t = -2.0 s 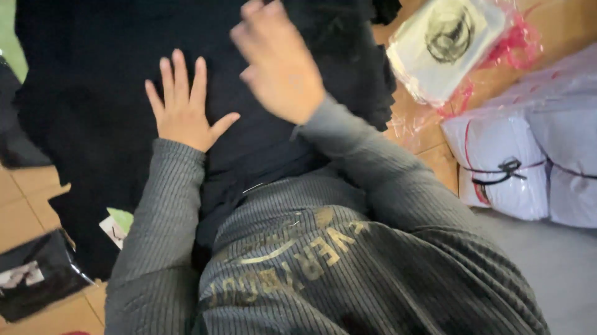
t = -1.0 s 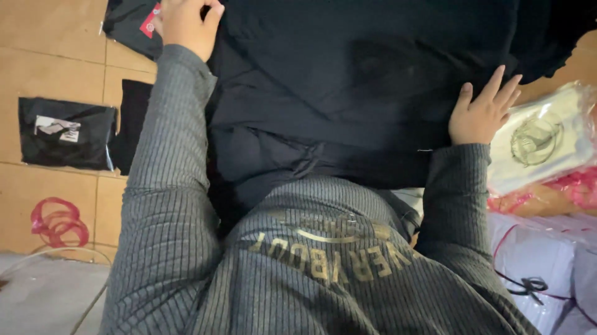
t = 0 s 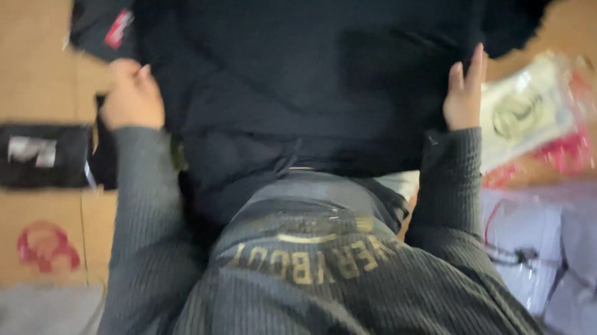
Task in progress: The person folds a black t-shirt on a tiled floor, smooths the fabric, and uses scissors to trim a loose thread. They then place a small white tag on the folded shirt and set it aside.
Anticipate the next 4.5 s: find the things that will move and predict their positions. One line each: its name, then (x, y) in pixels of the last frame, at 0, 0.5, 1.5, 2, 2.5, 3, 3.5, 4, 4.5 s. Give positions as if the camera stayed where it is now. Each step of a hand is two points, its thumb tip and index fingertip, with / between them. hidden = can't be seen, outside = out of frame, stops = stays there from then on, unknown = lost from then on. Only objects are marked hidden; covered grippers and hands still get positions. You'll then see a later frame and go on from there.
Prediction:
black t-shirt: (308, 61) (309, 47) (307, 50) (319, 48) (325, 45) (331, 40) (333, 49) stops
left hand: (145, 69)/(138, 71) (199, 111)/(181, 107) (181, 109)/(174, 125) (201, 125)/(185, 93) (267, 120)/(241, 72) (311, 83)/(307, 39) stops
right hand: (460, 67)/(486, 48) (454, 111)/(461, 93) (488, 102)/(482, 118) (466, 103)/(481, 94) (439, 85)/(472, 61) (470, 78)/(493, 64) (493, 84)/(481, 85) (485, 72)/(475, 90) (500, 83)/(488, 93)

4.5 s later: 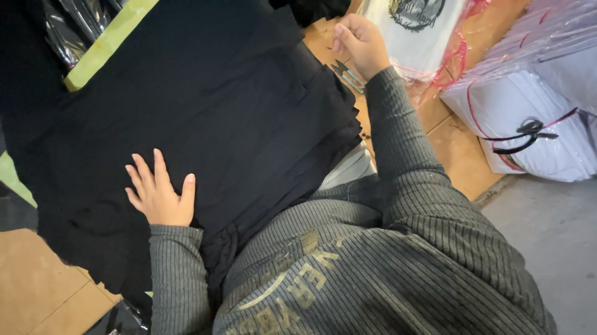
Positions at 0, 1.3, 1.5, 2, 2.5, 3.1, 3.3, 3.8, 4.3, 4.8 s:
black t-shirt: (182, 140) (169, 113) (168, 115) stops
small thread scissors: (349, 76) (350, 58) (363, 44) (311, 39) (303, 30) stops
left hand: (190, 177)/(156, 151) (272, 16)/(272, 14) (264, 12)/outside (266, 14)/outside (266, 13)/outside (265, 11)/outside (267, 12)/outside (270, 15)/outside stops
right hand: (336, 26)/(336, 42) (354, 63)/(356, 68) (368, 42)/(363, 41) (307, 43)/(312, 28) (296, 33)/(306, 21) (296, 33)/(304, 20) (296, 28)/(304, 16) (292, 25)/(301, 15) (294, 26)/(302, 17) (294, 28)/(303, 22)

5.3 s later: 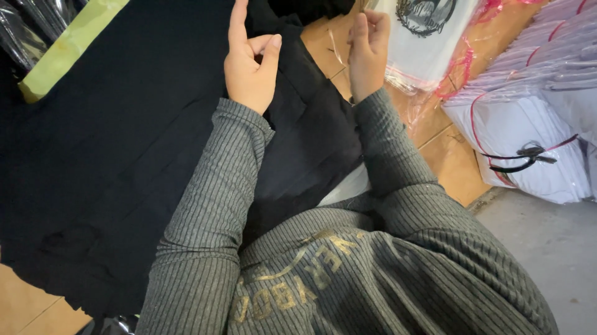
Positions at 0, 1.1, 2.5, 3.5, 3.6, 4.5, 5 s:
black t-shirt: (159, 149) (168, 157) (161, 178) (137, 208) (146, 211) (135, 262) (129, 258)
small thread scissors: (354, 39) hidden (345, 124) hidden hidden hidden hidden
left hand: (276, 38)/outside (313, 109)/(275, 72) (250, 115)/(231, 92) (181, 104)/(172, 71) (227, 137)/(225, 92) (105, 290)/(92, 265) (90, 301)/(79, 287)
right hand: (361, 18)/(359, 18) (286, 29)/(297, 32) (270, 154)/(251, 123) (301, 146)/(296, 117) (276, 138)/(280, 101) (236, 239)/(224, 224) (169, 228)/(169, 202)

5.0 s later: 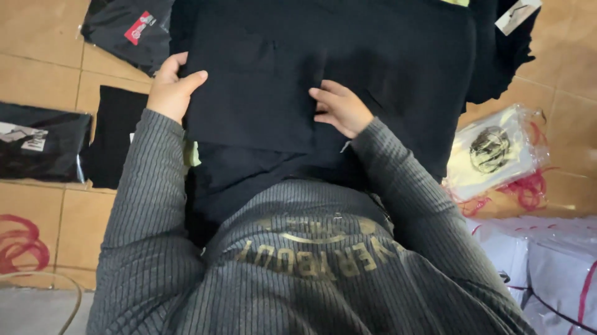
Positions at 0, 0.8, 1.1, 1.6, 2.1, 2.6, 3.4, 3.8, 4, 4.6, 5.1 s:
black t-shirt: (257, 79) (349, 77) (349, 69) (347, 74) (337, 70) (345, 71) (387, 30) (335, 98) (338, 93) (332, 92) (320, 96)
small white tag: hidden hidden hidden hidden hidden hidden hidden (298, 104) (302, 102) (300, 102) (334, 76)
left hand: (204, 71)/(197, 55) (293, 71)/(287, 22) (343, 71)/(342, 33) (316, 55)/(302, 22) (302, 47)/(283, 18) (306, 59)/(290, 49) (329, 22)/(334, 0) (262, 115)/(292, 114) (270, 78)/(292, 61) (278, 75)/(266, 95) (287, 99)/(268, 77)
right hand: (312, 90)/(310, 81) (416, 100)/(422, 82) (350, 69)/(352, 36) (395, 55)/(394, 55) (405, 60)/(407, 51) (396, 67)/(411, 75) (462, 52)/(472, 40) (389, 145)/(379, 138) (398, 116)/(395, 100) (305, 123)/(323, 119) (351, 80)/(356, 65)

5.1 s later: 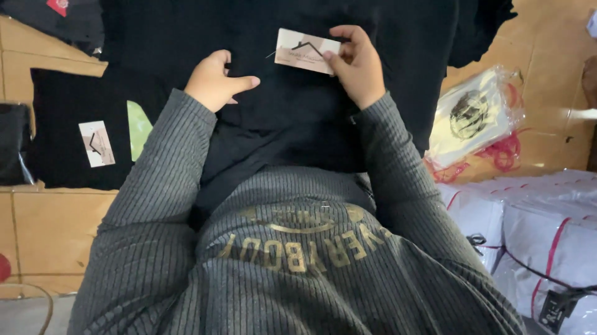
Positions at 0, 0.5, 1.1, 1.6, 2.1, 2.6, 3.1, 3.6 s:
black t-shirt: (294, 74) (300, 75) (311, 70) (267, 72) (27, 120) (42, 126) (84, 137) (84, 137)
small white tag: (307, 51) (308, 60) (311, 58) (261, 63) outside outside (72, 134) (77, 138)
left hand: (256, 80)/(233, 55) (269, 59)/(246, 60) (292, 63)/(274, 41) (237, 72)/(213, 54) outside outside (75, 158)/(80, 176) (59, 179)/outside
right hand: (327, 54)/(331, 37) (335, 53)/(326, 36) (318, 58)/(332, 37) (386, 26)/(377, 23) (386, 26)/(382, 25) (378, 26)/(373, 28) (373, 28)/(369, 30) (382, 58)/(393, 35)

